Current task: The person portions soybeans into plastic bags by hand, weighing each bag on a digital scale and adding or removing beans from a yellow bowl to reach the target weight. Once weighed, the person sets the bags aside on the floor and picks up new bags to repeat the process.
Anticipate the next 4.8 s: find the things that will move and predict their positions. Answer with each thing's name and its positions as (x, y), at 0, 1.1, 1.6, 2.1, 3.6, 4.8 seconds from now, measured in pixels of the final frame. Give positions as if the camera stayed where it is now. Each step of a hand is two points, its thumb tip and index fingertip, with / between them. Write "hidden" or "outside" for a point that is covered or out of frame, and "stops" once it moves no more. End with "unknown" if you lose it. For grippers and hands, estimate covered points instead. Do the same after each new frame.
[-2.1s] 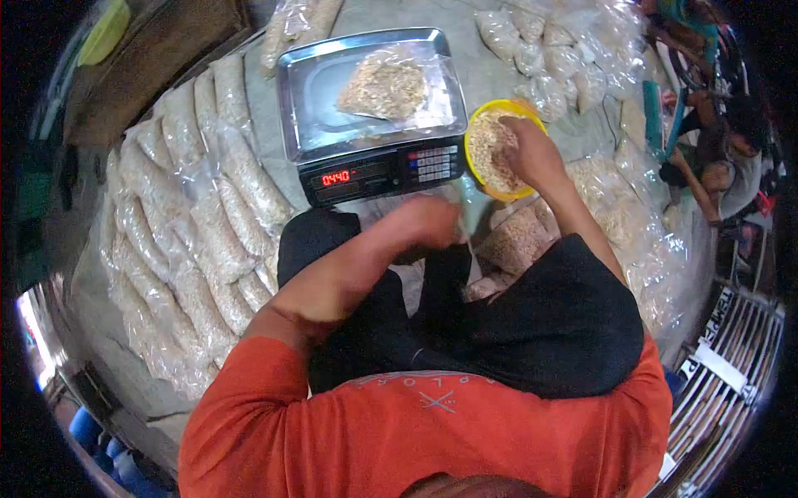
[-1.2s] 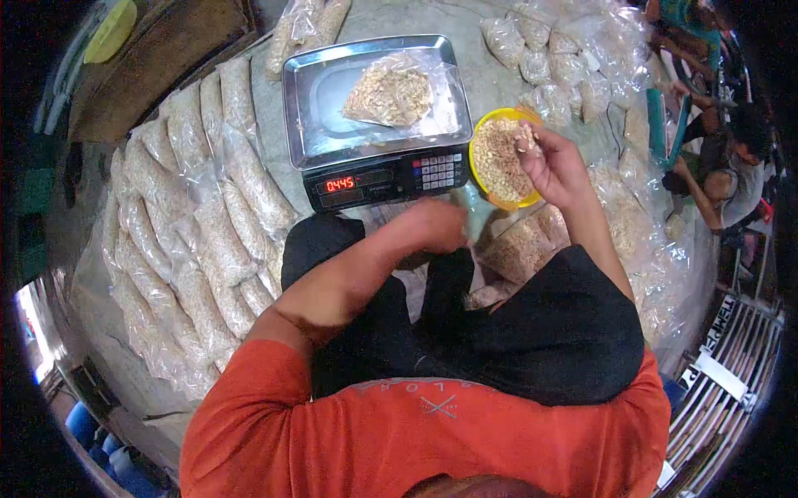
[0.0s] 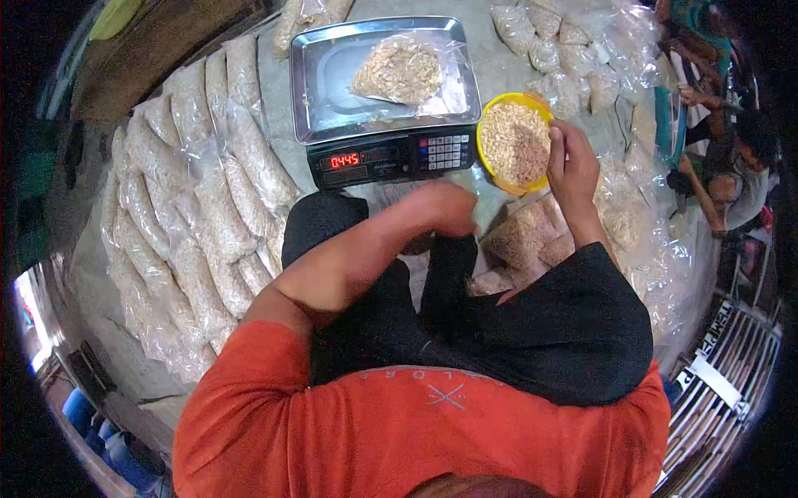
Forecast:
clear plastic bag of soybeans: (399, 71) (403, 75) (403, 78) (485, 110) hidden hidden
left hand: (475, 228)/(458, 212) (378, 60)/(351, 26) (410, 81)/(400, 44) (473, 116)/(473, 111) (522, 274)/(525, 259) (538, 143)/(535, 87)
right hand: (554, 129)/(553, 118) (461, 76)/(484, 40) (449, 78)/(461, 54) (567, 99)/(560, 85) (550, 131)/(550, 123) (626, 55)/(621, 48)

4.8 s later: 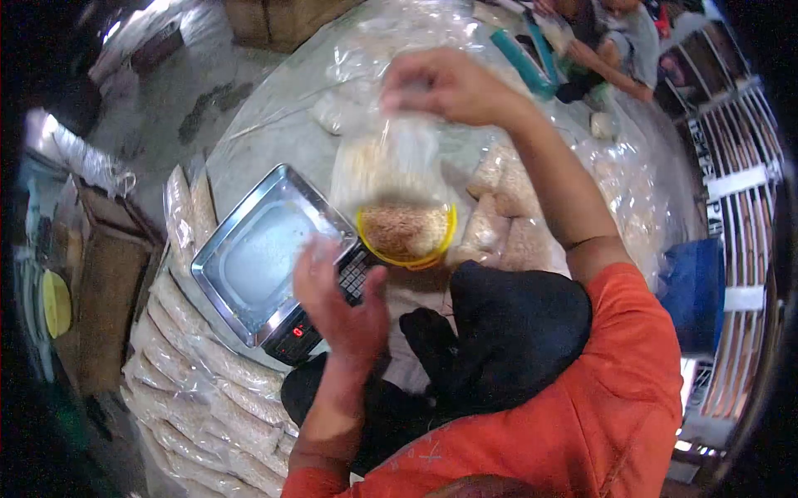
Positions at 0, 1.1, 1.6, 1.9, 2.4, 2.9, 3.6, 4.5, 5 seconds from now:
clear plastic bag of soybeans: (387, 166) (276, 237) (282, 248) (292, 250) stops
left hand: (380, 264)/(332, 237) (302, 297)/(295, 280) (317, 308)/(306, 284) (411, 297)/(386, 280) (439, 320)/(425, 307) (432, 320)/(420, 306) (428, 325)/(413, 310) (429, 324)/(415, 305) (431, 324)/(418, 302)
right hand: (388, 105)/(384, 98) (321, 246)/(320, 238) (328, 254)/(301, 234) (370, 247)/(348, 221) (429, 225)/(413, 212) (368, 267)/(355, 251) (380, 266)/(367, 245) (394, 271)/(380, 249) (418, 237)/(401, 219)

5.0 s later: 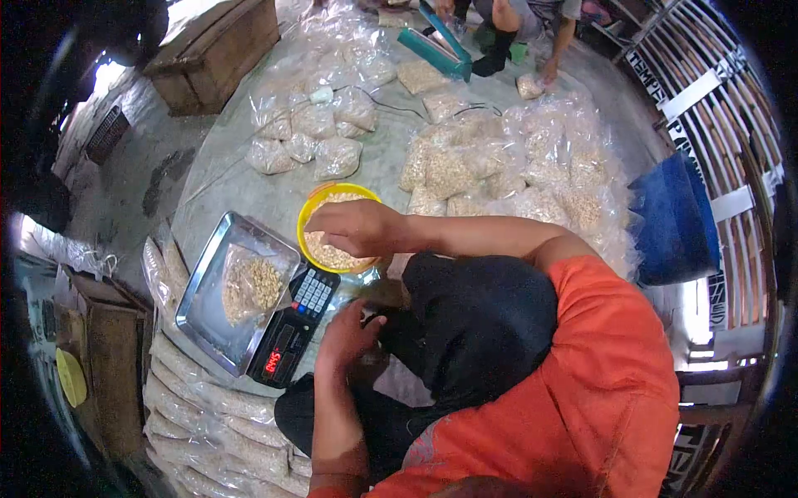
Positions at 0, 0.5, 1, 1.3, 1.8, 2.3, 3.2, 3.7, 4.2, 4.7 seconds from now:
handful of soybeans: hidden hidden hidden hidden hidden (345, 225) (306, 257) (278, 274) (338, 216) hidden
left hand: (381, 317)/(368, 300) (382, 317)/(364, 299) (371, 314)/(355, 306) (371, 318)/(354, 308) (364, 317)/(352, 309) (366, 317)/(354, 310) (336, 292)/(284, 288) (333, 299)/(295, 292) (358, 295)/(328, 286) (371, 308)/(346, 295)
right hand: (329, 239)/(310, 228) (334, 210)/(320, 189) (317, 219)/(313, 203) (312, 239)/(312, 226) (324, 237)/(321, 226) (337, 225)/(332, 219) (294, 242)/(288, 253) (268, 260)/(265, 268) (329, 190)/(321, 206) (337, 190)/(333, 190)

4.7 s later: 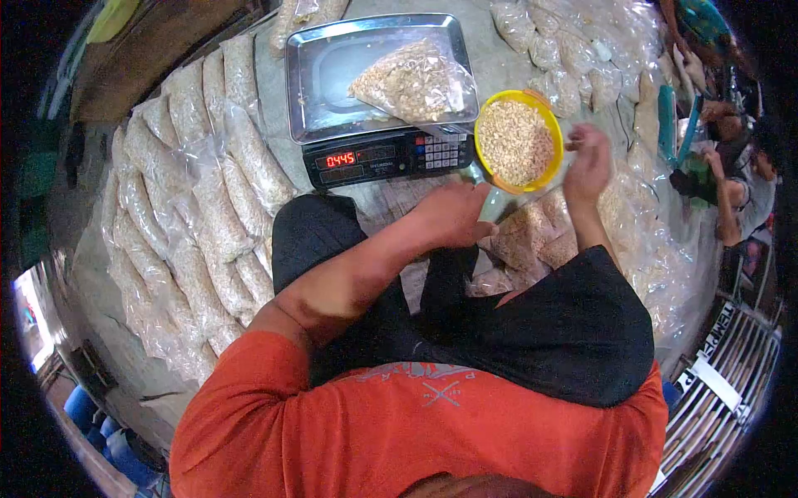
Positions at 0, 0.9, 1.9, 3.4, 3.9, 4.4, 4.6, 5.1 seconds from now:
clear plastic bag of soybeans: (557, 92) (557, 92) (557, 92) (557, 92) (559, 86) (582, 99) (594, 126) (499, 222)
left hand: (490, 226)/(480, 191) (502, 229)/(502, 197) (426, 108)/(433, 97) (540, 304)/(539, 289) (512, 262)/(531, 248) (527, 231)/(533, 221) (572, 190)/(580, 163) (524, 208)/(520, 195)
right hand: (583, 131)/(574, 124) (564, 126)/(564, 118) (472, 108)/(471, 102) (680, 256)/(689, 255) (551, 85)/(560, 77) (628, 90)/(628, 88) (646, 127)/(643, 119) (579, 235)/(570, 222)

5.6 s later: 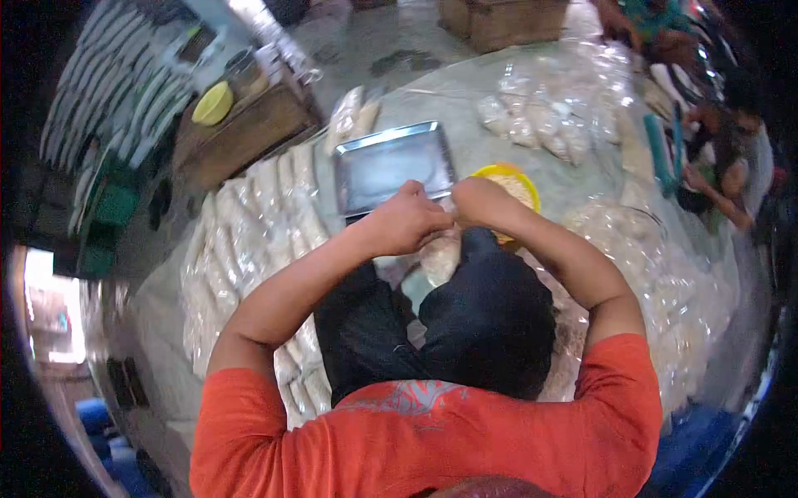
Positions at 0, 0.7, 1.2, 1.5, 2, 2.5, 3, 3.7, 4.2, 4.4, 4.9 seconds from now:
clear plastic bag of soybeans: (439, 253) (398, 158) (401, 164) stops
left hand: (442, 235)/(442, 230) (380, 165)/(378, 159) (401, 192)/(401, 185) (450, 245)/(443, 239) (458, 281)/(445, 281) (460, 273)/(445, 275) (442, 224)/(433, 208) (446, 277)/(439, 277) (439, 270)/(437, 273) (445, 272)/(437, 276) (450, 276)/(439, 277)
right hand: (459, 211)/(464, 206) (425, 143)/(424, 127) (432, 143)/(438, 140) (472, 217)/(481, 210) (481, 213)/(484, 209) (491, 209)/(492, 197) (496, 199)/(504, 195) (409, 163)/(408, 161) (403, 160)/(402, 160) (408, 159)/(407, 155) (510, 192)/(512, 190)

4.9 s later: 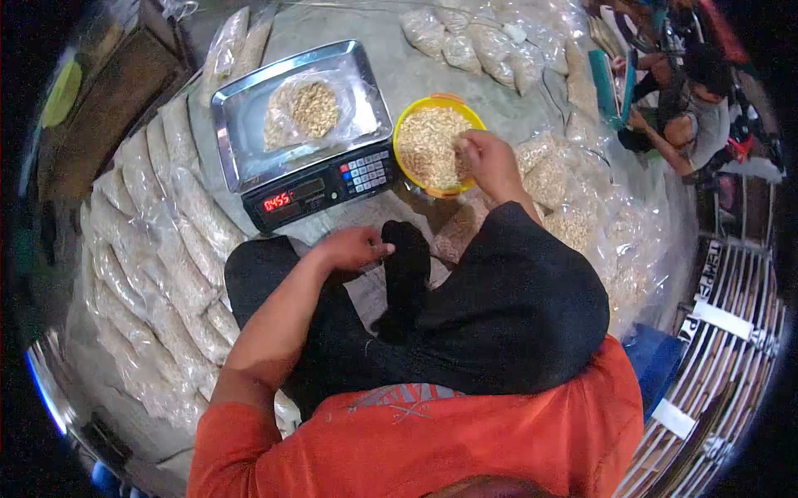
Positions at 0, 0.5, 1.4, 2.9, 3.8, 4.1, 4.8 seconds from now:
clear plastic bag of soybeans: (304, 111) (304, 111) (301, 106) (514, 126) stops
clear plastic bag of soybeans: (526, 66) (526, 66) (526, 66) (526, 76) (510, 160) (448, 201) (333, 107)
left hand: (392, 247)/(374, 245) (387, 243)/(368, 244) (303, 133)/(292, 113) (449, 200)/(452, 191) (494, 125)/(514, 80) (418, 171)/(421, 151) (262, 73)/(271, 61)
right hand: (466, 137)/(465, 133) (459, 135)/(461, 124) (335, 92)/(340, 89) (539, 66)/(540, 71) (543, 122)/(533, 114) (504, 172)/(475, 156) (382, 57)/(366, 49)

